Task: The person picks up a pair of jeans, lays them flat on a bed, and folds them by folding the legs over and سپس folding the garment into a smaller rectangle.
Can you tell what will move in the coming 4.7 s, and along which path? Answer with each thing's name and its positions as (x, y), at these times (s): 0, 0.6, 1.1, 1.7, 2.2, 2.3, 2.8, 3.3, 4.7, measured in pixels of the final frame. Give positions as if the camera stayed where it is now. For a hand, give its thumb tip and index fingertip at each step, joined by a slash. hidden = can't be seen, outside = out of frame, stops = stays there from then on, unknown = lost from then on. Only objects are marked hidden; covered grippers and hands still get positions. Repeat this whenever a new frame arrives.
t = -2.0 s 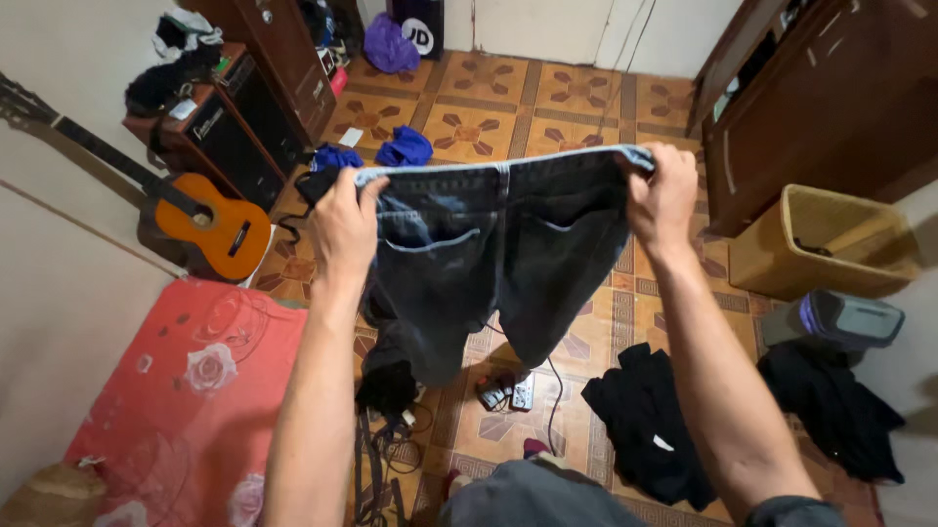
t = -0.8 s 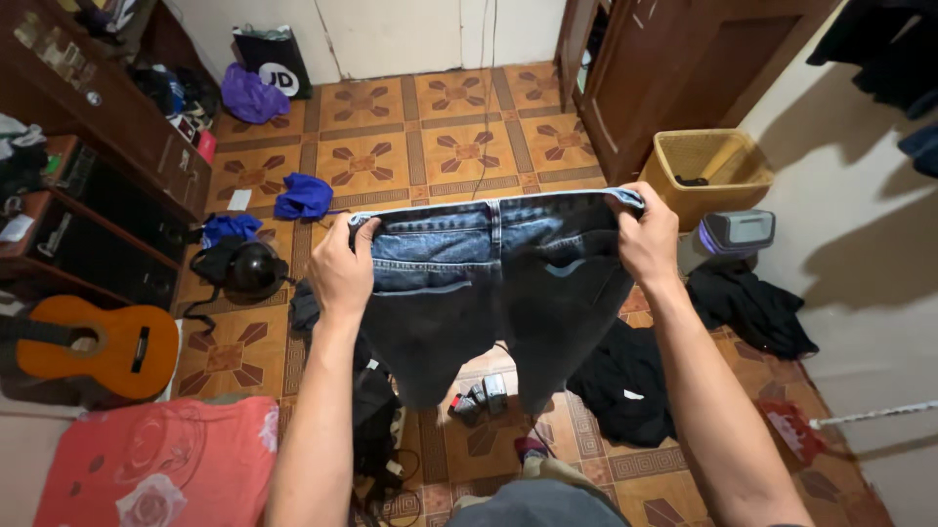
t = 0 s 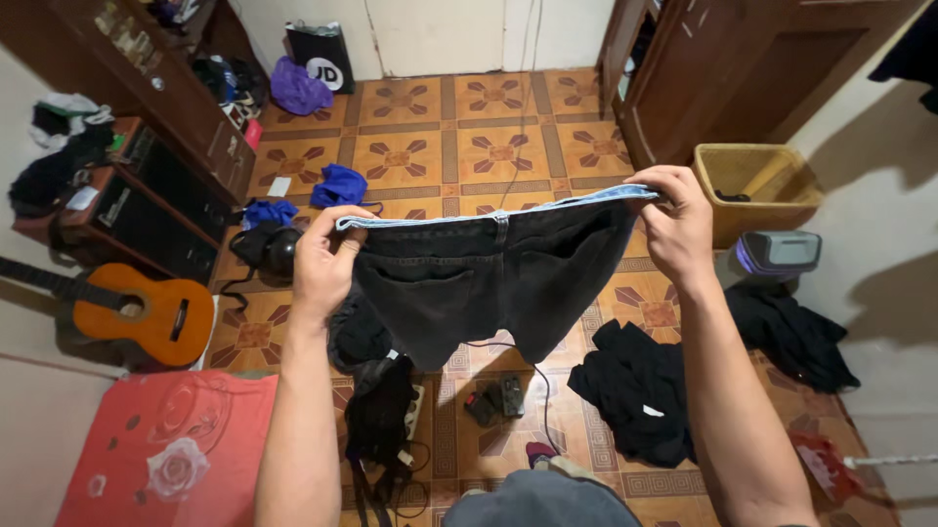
blue denim jeans: (491, 290) (471, 302) (479, 324) (462, 322) (468, 317) (469, 318) (482, 311) (471, 312) (496, 286)
left hand: (366, 227)/(368, 218) (431, 197)/(430, 176) (435, 223)/(428, 196) (453, 234)/(423, 209) (388, 295)/(383, 297) (417, 328)/(412, 329) (452, 332)/(430, 332) (440, 340)/(410, 330) (436, 356)/(429, 346)
right hand: (638, 201)/(631, 186) (534, 160)/(518, 138) (460, 209)/(444, 197) (470, 284)/(463, 204) (476, 225)/(464, 196) (469, 228)/(462, 194) (481, 232)/(461, 197) (501, 220)/(479, 193) (516, 167)/(511, 137)

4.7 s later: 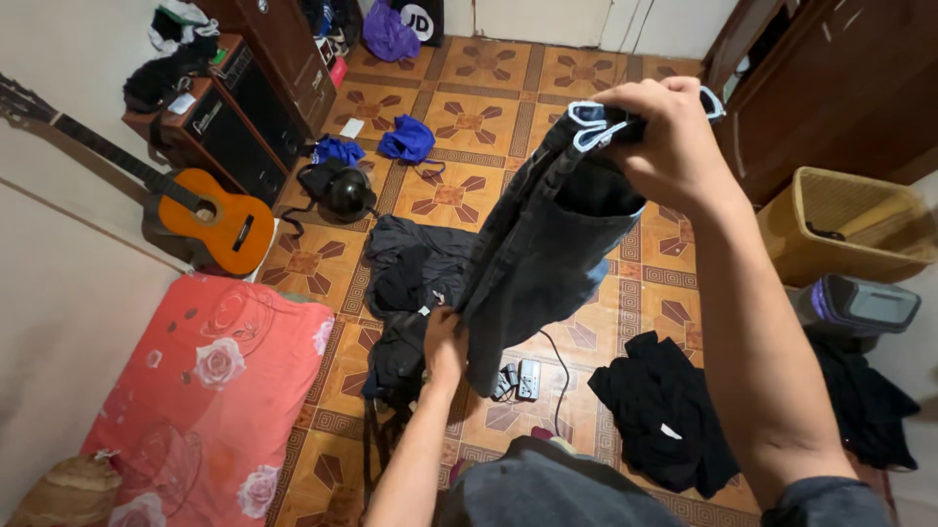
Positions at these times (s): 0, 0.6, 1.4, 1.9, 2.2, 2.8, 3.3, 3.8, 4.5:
blue denim jeans: (539, 263) (536, 282) (514, 300) (512, 303) (533, 311) (535, 303) (503, 292) (469, 271) (537, 263)
left hand: (464, 324)/(459, 313) (460, 297)/(456, 288) (464, 279)/(458, 272) (469, 288)/(457, 280) (468, 318)/(460, 307) (461, 350)/(455, 339) (453, 365)/(438, 353) (447, 353)/(436, 340) (505, 340)/(493, 339)
right hand: (590, 145)/(593, 114) (710, 194)/(718, 180) (634, 311)/(635, 286) (617, 305)/(627, 285) (691, 256)/(680, 236) (669, 219)/(660, 200) (569, 193)/(548, 183) (512, 193)/(492, 175) (625, 140)/(626, 118)

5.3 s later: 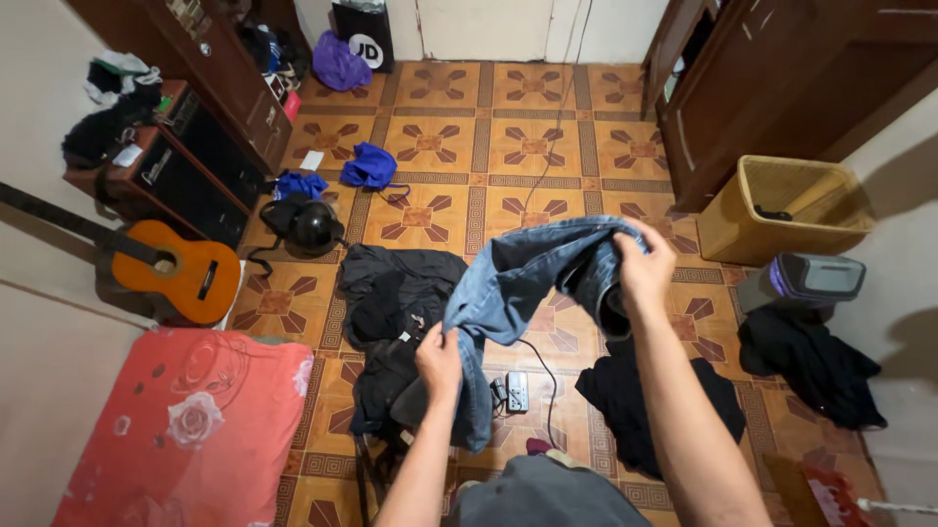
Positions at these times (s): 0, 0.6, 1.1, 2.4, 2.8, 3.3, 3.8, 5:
blue denim jeans: (510, 281) (449, 283) (342, 332) (141, 404) (145, 396) (181, 388) (189, 409) (236, 426)
left hand: (453, 327)/(445, 320) (343, 305)/(342, 300) (260, 396)/(257, 391) (179, 485)/(184, 484) (202, 474)/(200, 475) (179, 482)/(189, 478) (133, 422)/(131, 430) (181, 426)/(177, 431)
right hand: (621, 235)/(625, 220) (602, 230)/(604, 221) (474, 228)/(476, 220) (185, 321)/(190, 309) (186, 334)/(193, 323) (224, 326)/(225, 316) (287, 319)/(288, 312) (312, 341)/(328, 331)

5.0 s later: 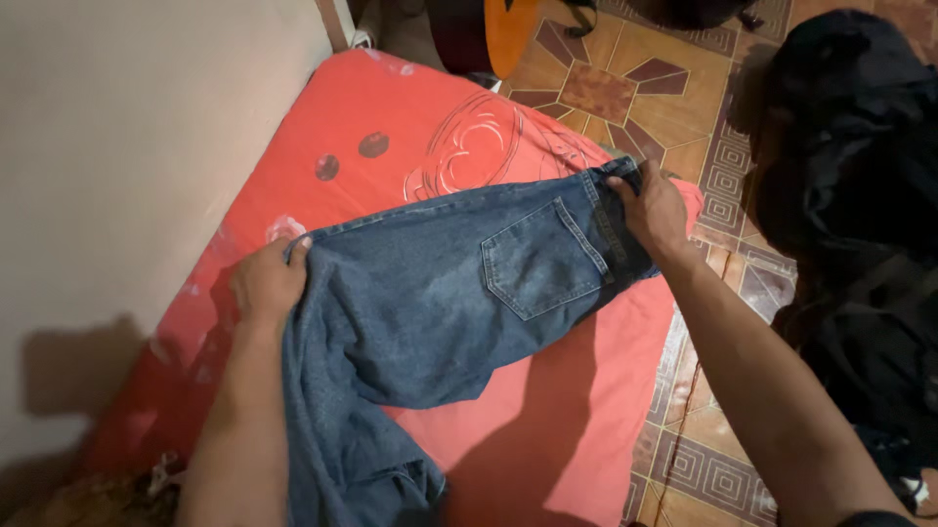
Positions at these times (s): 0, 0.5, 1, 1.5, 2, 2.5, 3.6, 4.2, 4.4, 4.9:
blue denim jeans: (425, 300) (424, 275) (415, 313) (415, 320) (396, 300) stops
left hand: (304, 242)/(291, 247) (461, 332)/(447, 316) (476, 382)/(484, 362) (475, 411)/(481, 409) (486, 338)/(482, 298) (411, 252)/(379, 212) (445, 275)/(420, 228) (477, 307)/(457, 257) (451, 338)/(434, 281) (455, 347)/(440, 294)
right hand: (611, 182)/(641, 176) (615, 231)/(615, 233) (626, 236)/(659, 238) (620, 241)/(627, 241) (599, 251)/(645, 225) (471, 302)/(471, 255) (449, 276)/(446, 233) (476, 298)/(478, 253) (548, 275)/(566, 228) (503, 319)/(496, 273)

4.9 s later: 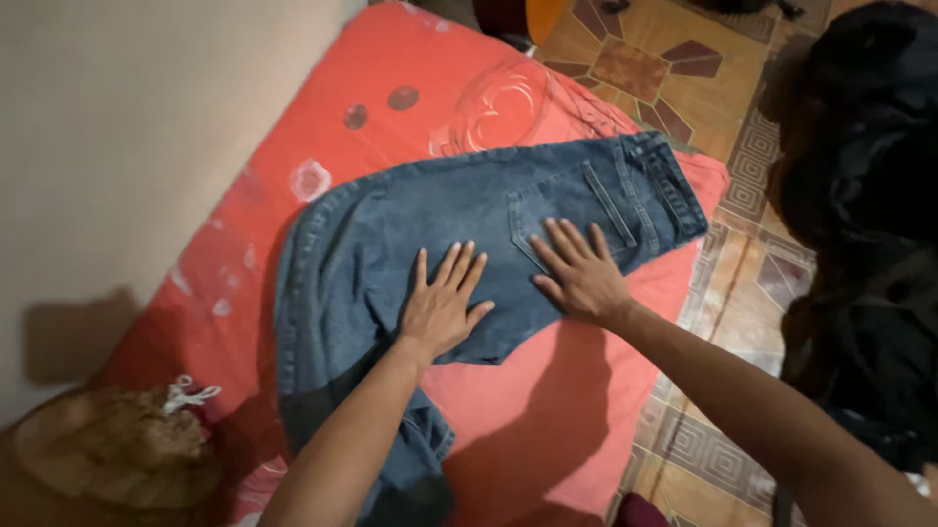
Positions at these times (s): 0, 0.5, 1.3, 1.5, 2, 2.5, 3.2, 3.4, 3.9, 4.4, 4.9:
blue denim jeans: (447, 237) (426, 272) (413, 264) (407, 272) (419, 262) (419, 269) (387, 271) (373, 269) (404, 254) (422, 260) (425, 261)
left hand: (490, 305)/(479, 253) (356, 297)/(332, 280) (253, 292)/(221, 278) (317, 293)/(268, 263) (250, 360)/(203, 339) (275, 333)/(212, 313) (148, 308)/(101, 282) (137, 260)/(121, 223) (372, 346)/(329, 300) (350, 352)/(347, 323) (359, 344)/(373, 327)
right hand: (538, 282)/(536, 237) (433, 393)/(436, 365) (329, 407)/(326, 383) (324, 348)/(321, 333) (308, 358)/(308, 354) (281, 388)/(284, 373) (393, 235)/(398, 225) (462, 185)/(474, 176) (512, 197)/(525, 192) (581, 186)/(594, 189) (576, 216)/(613, 218)

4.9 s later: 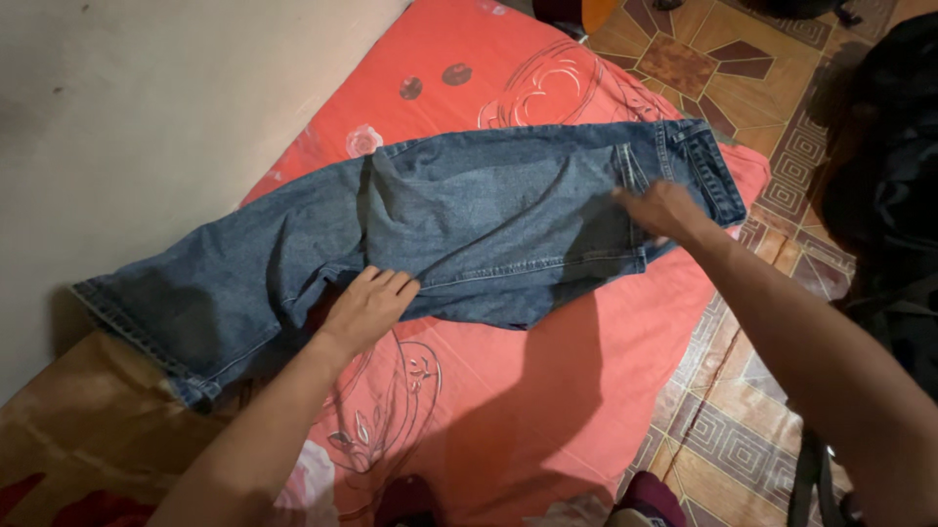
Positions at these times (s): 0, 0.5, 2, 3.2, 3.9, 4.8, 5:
left hand: (397, 300)/(411, 286) (411, 287)/(421, 282) (384, 175)/(367, 148) (416, 169)/(408, 151) (438, 279)/(442, 275) (372, 148)/(382, 145) (361, 157)/(371, 156)
right hand: (618, 197)/(655, 202) (626, 217)/(655, 203) (621, 135)/(632, 129) (627, 140)/(649, 137) (632, 263)/(617, 218) (574, 150)/(576, 141) (579, 141)/(583, 137)

